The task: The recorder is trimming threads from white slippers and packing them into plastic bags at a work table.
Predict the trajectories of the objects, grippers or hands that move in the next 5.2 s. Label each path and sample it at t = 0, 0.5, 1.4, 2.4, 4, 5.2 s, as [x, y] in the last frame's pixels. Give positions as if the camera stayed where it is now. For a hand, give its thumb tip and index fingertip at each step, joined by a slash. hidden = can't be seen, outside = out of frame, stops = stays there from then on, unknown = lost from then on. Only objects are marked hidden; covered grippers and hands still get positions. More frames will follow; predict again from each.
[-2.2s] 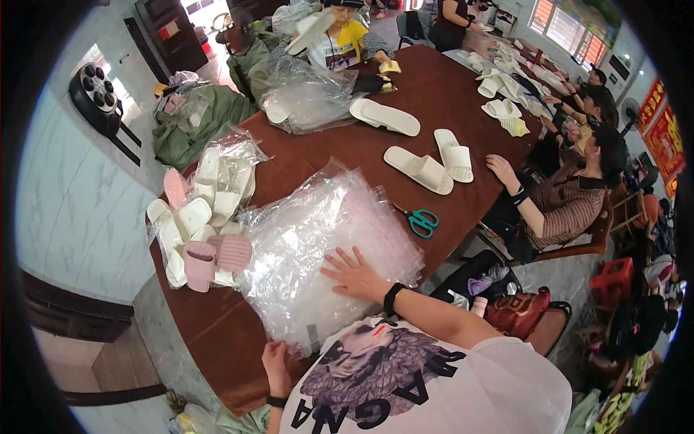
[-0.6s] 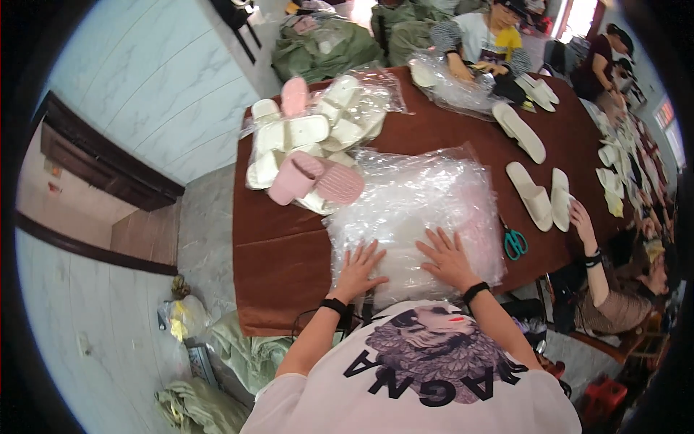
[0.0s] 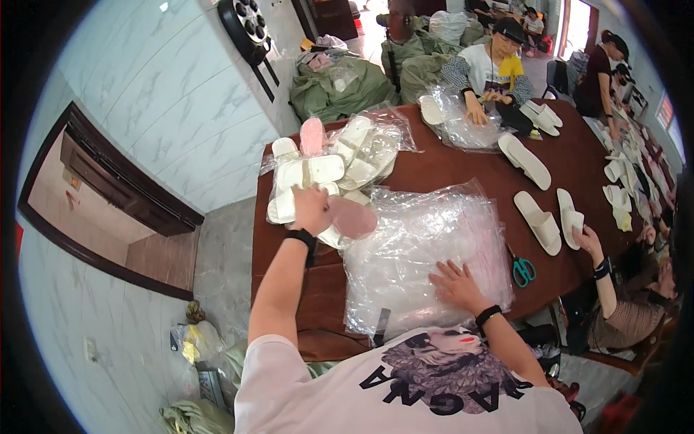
pair of dusty pink slippers: [345, 216] [319, 201] [524, 208] stops
pair of white textured slippers: [336, 233] [336, 233] [336, 233] [332, 223] [417, 275] [419, 288]
clear plastic bag: hidden hidden [346, 217] [333, 224] [419, 274] [422, 290]
left hand: [322, 203]/[322, 200] [276, 155]/[275, 151] [476, 278]/[489, 256] [307, 218]/[306, 215] [376, 300]/[360, 273] [365, 308]/[364, 289]
right hand: [437, 295]/[433, 275] [418, 270]/[422, 230] [552, 213]/[549, 203] [450, 298]/[444, 278] [453, 265]/[456, 268] [484, 288]/[478, 278]

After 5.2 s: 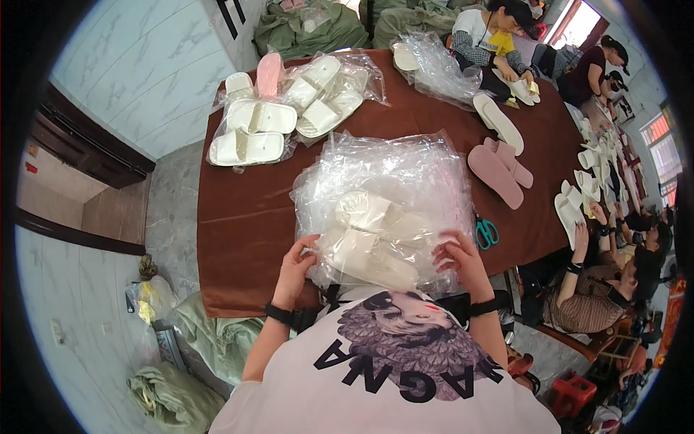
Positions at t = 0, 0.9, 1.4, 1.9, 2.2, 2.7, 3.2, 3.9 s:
pair of white textured slippers: [377, 239] [375, 235] [382, 230] [378, 235] [395, 223] [433, 222] [499, 206] [387, 234]
left hand: [315, 257]/[315, 235] [320, 262]/[325, 249] [332, 266]/[340, 252] [328, 264]/[337, 254] [305, 249]/[312, 236] [352, 232]/[337, 207] [353, 232]/[340, 205] [339, 240]/[342, 230]
right hand: [447, 246]/[441, 234] [422, 246]/[426, 240] [423, 235]/[421, 228] [413, 220]/[412, 223] [438, 213]/[436, 213] [477, 212]/[478, 215] [549, 211]/[544, 214] [403, 233]/[403, 226]

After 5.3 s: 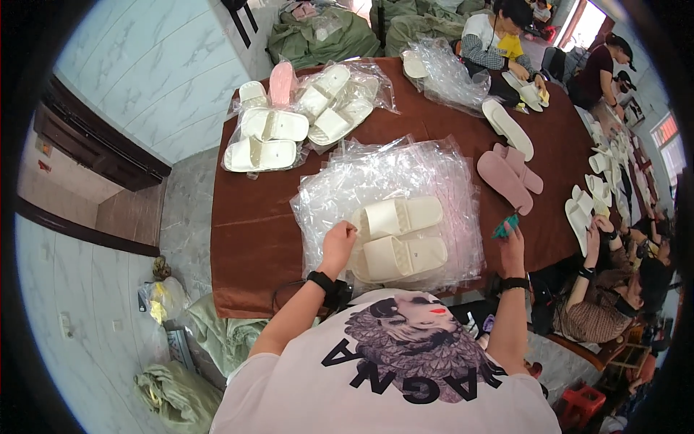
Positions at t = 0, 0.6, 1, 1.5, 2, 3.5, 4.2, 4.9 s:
pair of white textured slippers: [399, 237] [392, 234] [385, 230] [386, 232] [386, 232] [387, 230] [395, 232] [492, 191]
teal-handled scissors: [505, 227] [390, 251] [382, 247] [410, 233] [478, 232] stops
left hand: [351, 231]/[350, 228] [353, 230]/[356, 232] [352, 233]/[353, 235] [319, 224]/[325, 226] [164, 208]/[164, 208] [351, 240]/[346, 216] [347, 214]/[354, 199] [373, 213]/[382, 204]
right hand: [501, 226]/[504, 217] [384, 240]/[382, 259] [372, 240]/[373, 253] [401, 234]/[402, 228] [479, 230]/[482, 221] [385, 238]/[383, 225] [417, 294]/[406, 291] [504, 180]/[497, 173]

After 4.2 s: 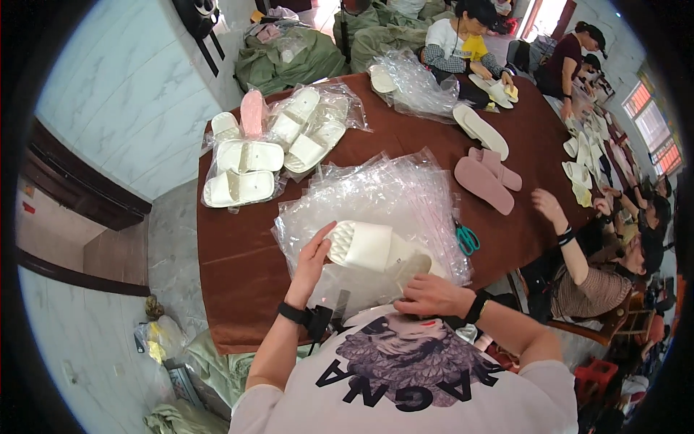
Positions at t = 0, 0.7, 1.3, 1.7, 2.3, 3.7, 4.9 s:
pair of white textured slippers: [380, 252] [469, 196] [474, 204] [498, 206] stops
pair of white slippers: [244, 173] [244, 173] [241, 175] [241, 172] [312, 177] [368, 239] [480, 212]
clear plastic bag: [244, 175] [244, 175] [241, 177] [240, 174] [310, 176] [365, 242] [356, 251]
left hand: [330, 240]/[336, 225] [356, 236]/[364, 226] [229, 191]/[216, 182] [214, 177]/[212, 180] [240, 203]/[243, 204] [323, 263]/[313, 249] [285, 258]/[269, 250]
right hand: [409, 308]/[399, 307] [480, 185]/[473, 178] [444, 223]/[443, 206] [481, 200]/[483, 191] [431, 202]/[423, 184] [403, 231]/[409, 220] [519, 234]/[523, 221]

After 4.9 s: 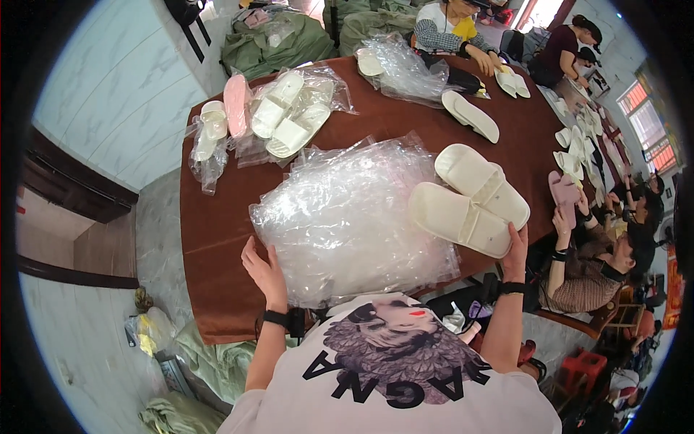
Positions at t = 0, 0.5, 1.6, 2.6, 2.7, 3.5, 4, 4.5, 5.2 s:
pair of white slippers: [471, 201] [492, 171] [488, 160] stops
pair of white slippers: [290, 116] [290, 116] [290, 116] [339, 230] [340, 235] [352, 237] [357, 237] [362, 231] [399, 225]
clear plastic bag: [304, 111] [304, 111] [299, 112] [339, 227] [346, 235] [363, 239] [366, 237] stops
left hand: [269, 247]/[253, 238] [320, 257]/[305, 230] [268, 156]/[268, 160] [295, 247]/[288, 233] [300, 263]/[293, 251] [313, 246]/[307, 232] [312, 246]/[310, 231] [320, 247]/[311, 228] [319, 248]/[308, 229]
right hand: [511, 224]/[515, 211] [487, 188]/[500, 172] [379, 237]/[379, 210] [383, 235]/[381, 214] [384, 235]/[381, 214] [426, 209]/[419, 208] [385, 243]/[388, 233] [395, 219]/[397, 209] [448, 198]/[449, 197]

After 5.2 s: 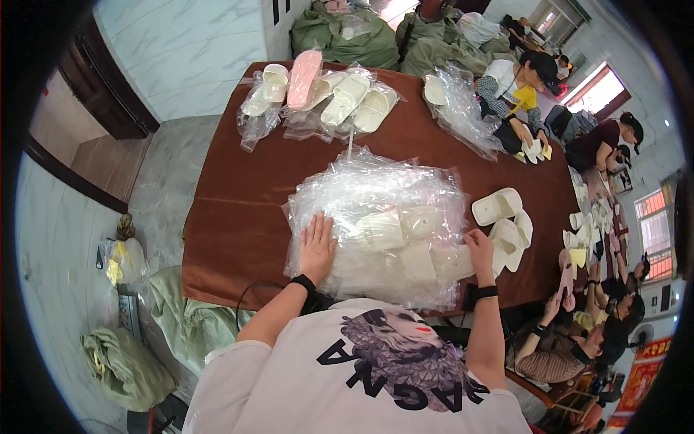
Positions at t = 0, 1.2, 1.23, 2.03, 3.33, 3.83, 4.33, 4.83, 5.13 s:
pair of white slippers: [414, 245] [507, 233] [505, 229] [456, 240] [457, 219] [511, 205] stops
left hand: [334, 241]/[330, 219] [333, 239]/[327, 216] [333, 239]/[328, 216] [341, 233]/[341, 218] [309, 258]/[302, 233] [311, 255]/[305, 230] [308, 238]/[307, 215] [292, 212]/[288, 210] [334, 133]/[332, 126]
right hand: [466, 236]/[467, 235] [548, 245]/[545, 247] [546, 244]/[543, 243] [497, 235]/[498, 241] [505, 222]/[504, 227] [455, 264]/[464, 250] [407, 233]/[410, 210] [382, 255]/[379, 234] [382, 256]/[379, 235]

